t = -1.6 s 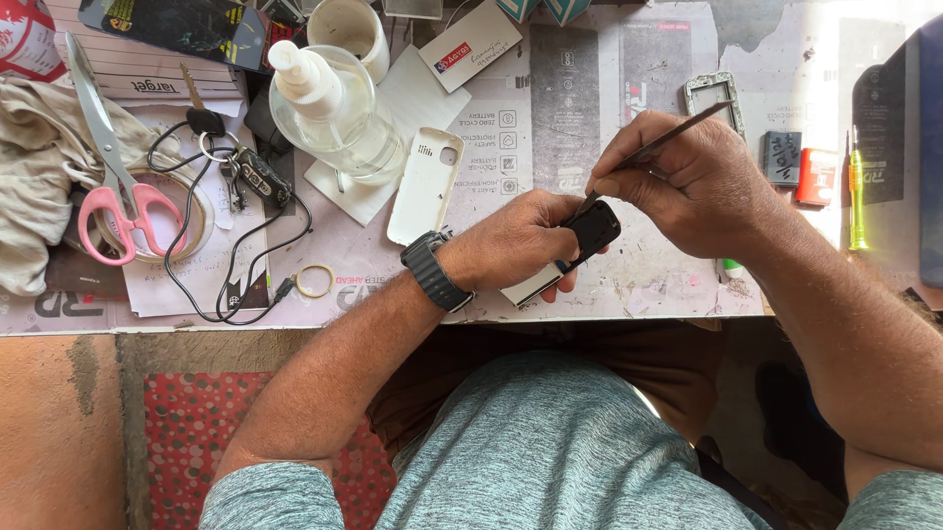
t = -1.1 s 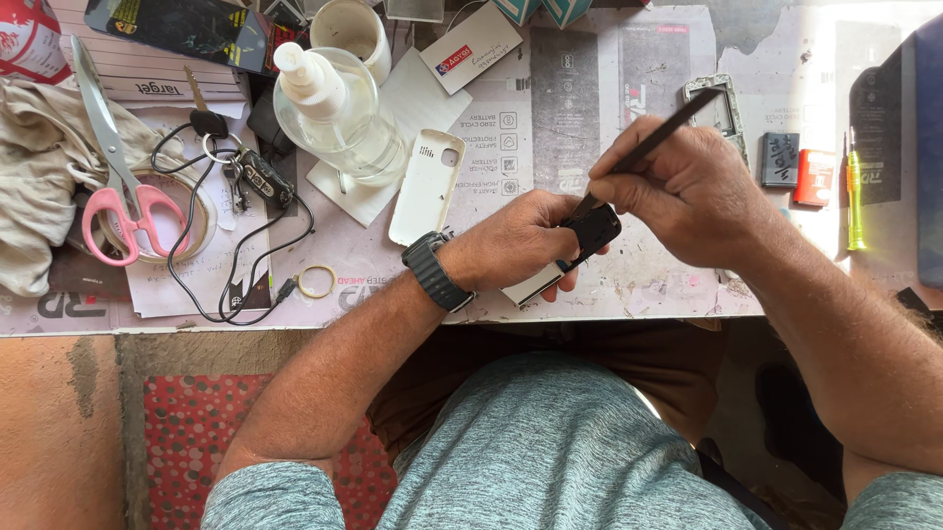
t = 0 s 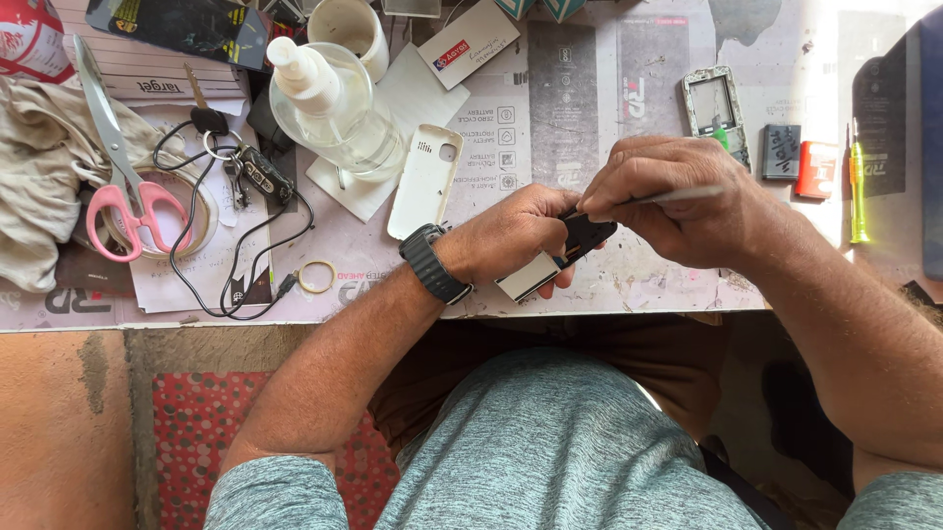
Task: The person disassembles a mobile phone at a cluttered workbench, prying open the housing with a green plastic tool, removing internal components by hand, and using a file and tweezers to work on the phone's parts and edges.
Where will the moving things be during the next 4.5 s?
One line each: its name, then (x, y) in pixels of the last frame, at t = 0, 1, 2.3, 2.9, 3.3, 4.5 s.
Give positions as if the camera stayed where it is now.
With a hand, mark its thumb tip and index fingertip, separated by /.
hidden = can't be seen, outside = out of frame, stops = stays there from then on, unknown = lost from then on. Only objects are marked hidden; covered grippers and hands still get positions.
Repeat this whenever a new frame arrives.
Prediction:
opened black mobile phone: (557, 255) (548, 242) (541, 239) (542, 232) (541, 237) (526, 249)
flat metal file blade: (656, 199) (713, 197) (692, 175) (677, 199) (677, 157) (693, 262)
small black plastic phone inner cover: (588, 231) (578, 216) (571, 215) (570, 208) (572, 213) (546, 218)
left hand: (559, 244)/(598, 239) (552, 199)/(599, 220) (552, 196)/(594, 212) (551, 187)/(587, 212) (551, 191)/(590, 215) (524, 199)/(570, 197)
right hand: (592, 211)/(598, 208) (645, 198)/(663, 187) (632, 187)/(643, 179) (619, 192)/(636, 185) (637, 174)/(640, 162) (640, 245)/(656, 236)

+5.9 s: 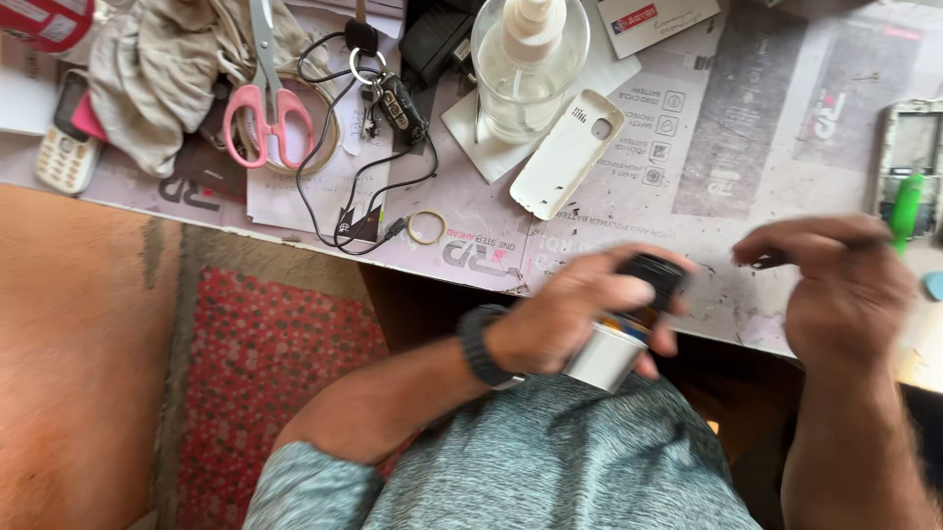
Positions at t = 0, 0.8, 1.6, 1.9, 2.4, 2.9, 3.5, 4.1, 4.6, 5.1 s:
opened black mobile phone: (626, 321) (482, 208) (468, 203) (472, 203) (473, 202) (471, 199) (472, 200) (465, 195) (443, 194) (444, 196)
flat metal file blade: (818, 250) (638, 175) (594, 186) (599, 142) (599, 170) (612, 145) (590, 208) (781, 120) outside (800, 82)
clear spray bottle: (528, 62) (528, 62) (528, 62) (528, 62) (528, 62) (528, 62) (528, 62) (528, 62) (937, 23) (939, 32)
small black plastic phone inner cover: (651, 283) (477, 169) (458, 164) (461, 162) (461, 161) (460, 159) (459, 159) (447, 161) (426, 162) (428, 161)
left hand: (633, 286)/(676, 271) (456, 175)/(496, 134) (437, 168)/(480, 126) (437, 166)/(482, 125) (438, 166)/(483, 124) (435, 162)/(481, 121) (435, 164)/(479, 120) (418, 162)/(462, 119) (397, 163)/(441, 123) (396, 165)/(439, 124)
right hand: (794, 233)/(775, 240) (622, 188)/(630, 174) (609, 198)/(629, 184) (608, 154)/(622, 153) (598, 189)/(618, 185) (601, 169)/(614, 167) (608, 212)/(622, 200) (559, 85)/outside (900, 17)/outside (916, 13)/outside

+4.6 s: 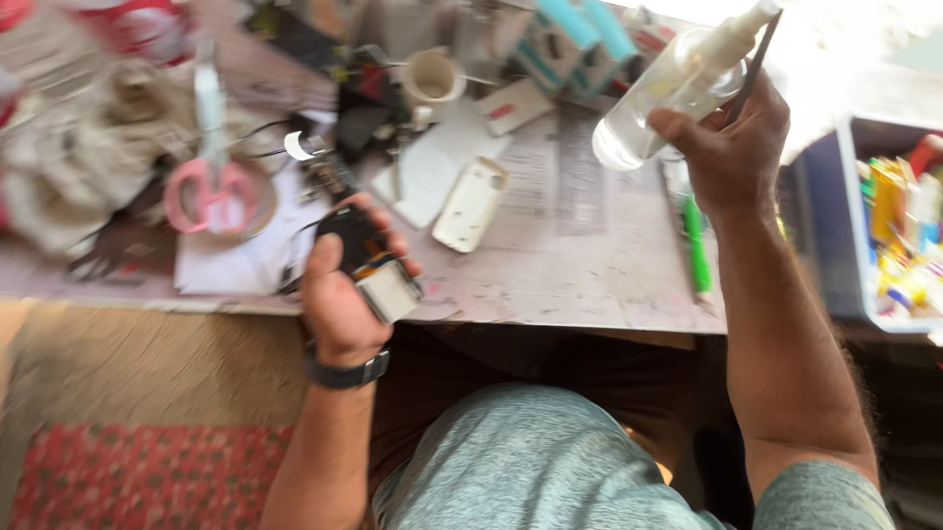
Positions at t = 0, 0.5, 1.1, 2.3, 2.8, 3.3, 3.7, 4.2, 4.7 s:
opened black mobile phone: (370, 264) (371, 265) (395, 263) (378, 266) (396, 275) (522, 221) (549, 246) (573, 265) (576, 284)
flat metal file blade: (751, 71) (618, 152) (504, 220) (442, 159) (835, 305) (647, 333) (691, 345) (688, 266) (711, 243)
white phone back cover: (471, 205) (471, 205) (471, 205) (448, 196) (445, 178) stops
small black plastic phone inner cover: (351, 236) (353, 235) (377, 236) (352, 246) (385, 241) (524, 187) (558, 214) (584, 236) (593, 254)
left hand: (324, 237)/(360, 203) (324, 239)/(359, 204) (347, 236)/(385, 200) (298, 260)/(348, 211) (334, 222)/(408, 219) (502, 150)/(546, 186) (543, 175)/(573, 216) (571, 211)/(593, 236) (582, 270)/(604, 256)
right hand: (658, 108)/(694, 58) (664, 110)/(724, 69) (517, 213)/(506, 207) (418, 156)/(406, 162) (757, 281)/(746, 251) (654, 302)/(631, 298) (678, 322)/(657, 294) (684, 261)/(653, 270) (688, 236)/(677, 236)

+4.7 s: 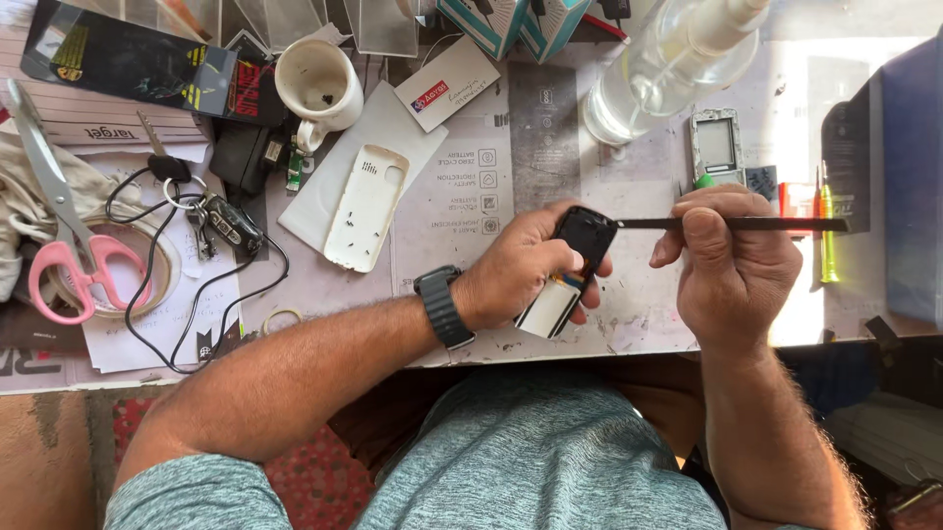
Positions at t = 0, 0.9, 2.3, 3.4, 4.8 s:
opened black mobile phone: (567, 272) (548, 283) (539, 277) (532, 279) (535, 289)
flat metal file blade: (731, 224) (690, 270) (674, 272) (659, 295) (689, 233)
small black plastic phone inner cover: (586, 236) (559, 248) (552, 241) (548, 248) (559, 263)
left hand: (572, 258)/(602, 235) (536, 229)/(582, 232) (526, 200)/(584, 230) (529, 203)/(585, 236) (550, 226)/(587, 254)
right hand: (700, 217)/(688, 213) (630, 255)/(640, 248) (617, 258)/(629, 257) (606, 271)/(628, 269) (601, 235)/(617, 230)

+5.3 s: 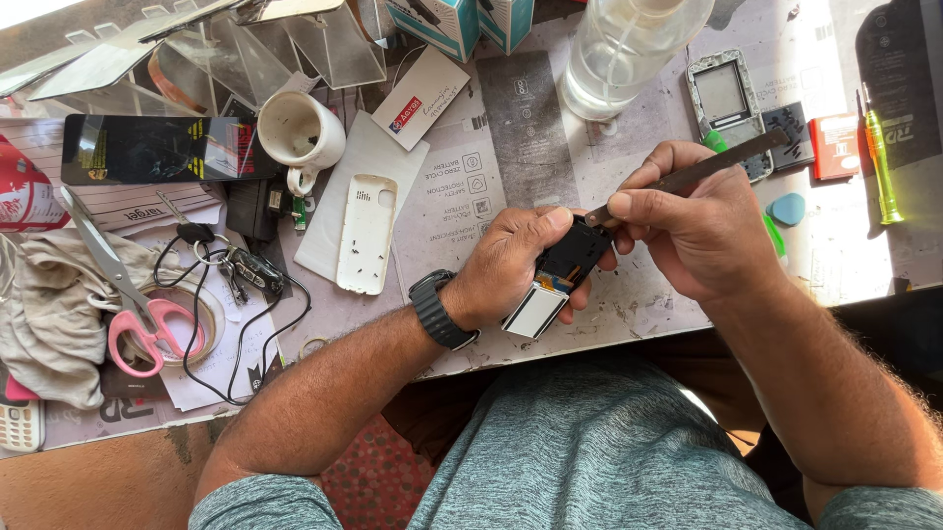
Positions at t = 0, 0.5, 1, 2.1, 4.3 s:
opened black mobile phone: (557, 277) (556, 274) (561, 271) (567, 252) hidden
flat metal file blade: (687, 175) (715, 198) (680, 169) (751, 186) (637, 196)
left hand: (557, 208)/(608, 236) (558, 205)/(606, 234) (561, 200)/(605, 237) (560, 181)/(616, 206) unknown
right hand: (628, 198)/(642, 189) (624, 216)/(637, 208) (631, 196)/(637, 190) (693, 208)/(709, 198) (636, 189)/(619, 189)

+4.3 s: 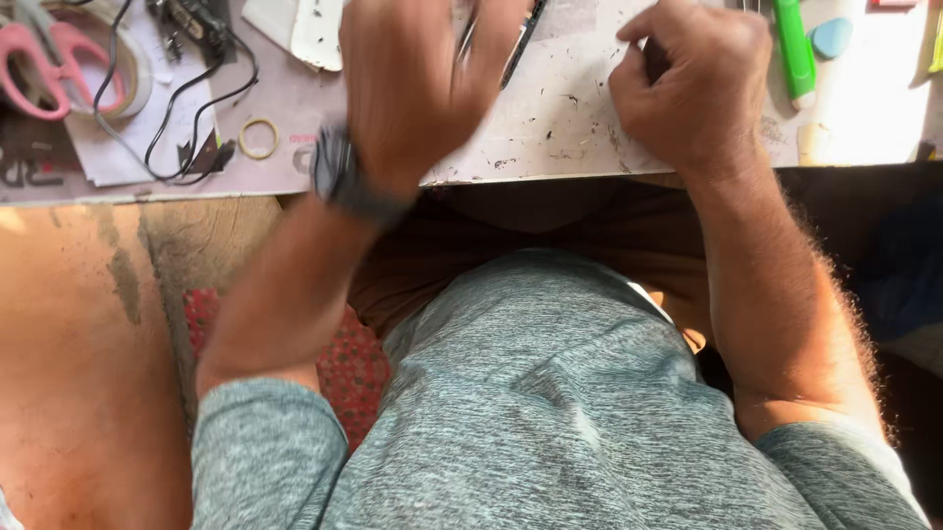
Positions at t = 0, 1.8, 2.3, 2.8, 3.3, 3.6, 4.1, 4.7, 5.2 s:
small black plastic phone inner cover: hidden (467, 190) (467, 190) (467, 190) (490, 180) (467, 205) (390, 290) (484, 149) (481, 120)
brown plastic stool: hidden (526, 285) (581, 269) (581, 269) (581, 269) (581, 269) (581, 269) (530, 320) hidden

